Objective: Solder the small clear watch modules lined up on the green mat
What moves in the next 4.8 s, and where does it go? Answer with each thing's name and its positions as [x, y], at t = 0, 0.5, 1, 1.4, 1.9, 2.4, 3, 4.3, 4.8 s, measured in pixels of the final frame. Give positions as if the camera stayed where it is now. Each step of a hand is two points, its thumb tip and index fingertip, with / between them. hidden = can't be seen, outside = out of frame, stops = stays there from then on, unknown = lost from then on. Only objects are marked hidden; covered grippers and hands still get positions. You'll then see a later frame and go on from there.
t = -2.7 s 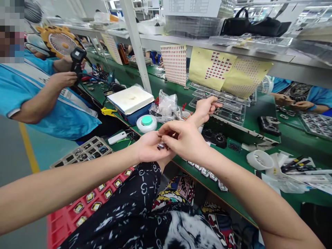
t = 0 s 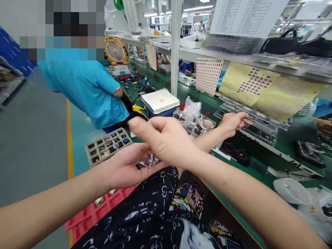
black tweezers: hidden hidden hidden [240, 108] [243, 109] hidden hidden [226, 153] [202, 168]
clear plastic compartment tray: hidden [251, 120] [247, 117] [249, 115] [248, 115] [246, 116] [244, 116] [249, 117] [249, 117]
right hand: [122, 120]/[152, 141] [106, 157]/[136, 158] [122, 165]/[137, 156] [256, 138]/[253, 131] [251, 137]/[250, 135] [246, 133]/[248, 127] [250, 153]/[251, 144] unknown

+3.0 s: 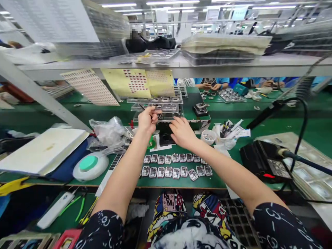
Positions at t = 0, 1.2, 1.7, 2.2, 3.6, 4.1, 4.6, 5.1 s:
dark blue soldering iron: [306, 162] hidden hidden [192, 170] [176, 154] stops
black tweezers: hidden [154, 151] [147, 180] [145, 183] [157, 158] stops
left hand: [155, 108]/[154, 111] [155, 143]/[161, 145] [153, 180]/[157, 181] [151, 183]/[153, 181] [163, 157]/[165, 154] stops

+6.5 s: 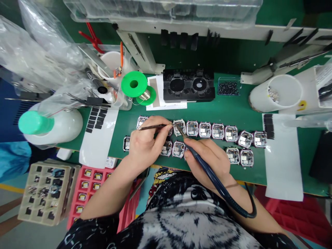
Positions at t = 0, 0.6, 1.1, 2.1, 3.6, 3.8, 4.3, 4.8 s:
dark blue soldering iron: [205, 168] [206, 170] [209, 170] [208, 169] [218, 170] [220, 170] [195, 173] [195, 172]
black tweezers: [155, 127] [154, 126] [155, 127] [158, 129] [133, 129] [129, 133] [142, 134] [143, 134]
left hand: [169, 127]/[171, 125] [168, 127]/[170, 124] [170, 129]/[172, 126] [172, 128]/[175, 124] [158, 129]/[157, 124] [151, 132]/[150, 127] [155, 133]/[157, 129] [156, 132]/[158, 129]
right hand: [188, 154]/[185, 141] [188, 154]/[186, 142] [190, 154]/[188, 142] [189, 154]/[187, 142] [197, 154]/[196, 144] [200, 155]/[199, 144] [177, 158]/[173, 148] [177, 157]/[173, 147]

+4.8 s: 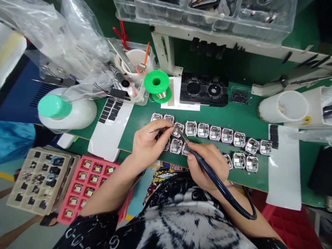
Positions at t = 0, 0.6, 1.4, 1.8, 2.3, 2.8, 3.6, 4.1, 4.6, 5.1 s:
dark blue soldering iron: [209, 170] [209, 170] [206, 170] [203, 166] [207, 166] [207, 166] [204, 167] [205, 167] [210, 172] [193, 162]
black tweezers: [160, 129] [159, 129] [157, 126] [157, 126] [154, 124] [161, 129] [159, 127] [158, 127] [140, 123] [146, 123]
left hand: [171, 130]/[174, 127] [172, 129]/[175, 126] [171, 128]/[173, 126] [171, 127]/[173, 125] [170, 128]/[171, 124] [173, 129]/[175, 125] [171, 127]/[173, 126] [171, 128]/[173, 125] [159, 124]/[158, 119] [160, 123]/[161, 119]
right hand: [190, 155]/[189, 145] [190, 155]/[189, 145] [188, 155]/[188, 145] [187, 153]/[186, 141] [189, 152]/[188, 142] [189, 153]/[188, 143] [188, 152]/[186, 142] [188, 152]/[187, 142] [192, 156]/[192, 145] [177, 148]/[174, 136]

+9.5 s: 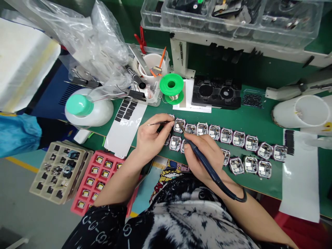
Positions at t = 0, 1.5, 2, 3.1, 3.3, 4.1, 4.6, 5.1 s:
dark blue soldering iron: [204, 162] [206, 162] [211, 165] [240, 175] [249, 185] [198, 165] [194, 160] [196, 160]
black tweezers: [161, 122] [152, 120] [156, 122] [156, 109] [147, 107] [142, 120] [145, 121] [147, 123]
left hand: [173, 124]/[175, 121] [169, 123]/[169, 119] [171, 125]/[171, 124] [171, 115]/[169, 114] [163, 112]/[161, 111] [158, 122]/[158, 120] [159, 122]/[160, 120] [160, 123]/[162, 121]
right hand: [188, 146]/[186, 135] [189, 148]/[188, 137] [192, 148]/[190, 138] [216, 156]/[214, 148] [221, 163]/[220, 155] [180, 149]/[175, 139] [180, 148]/[176, 138] [180, 147]/[177, 137]

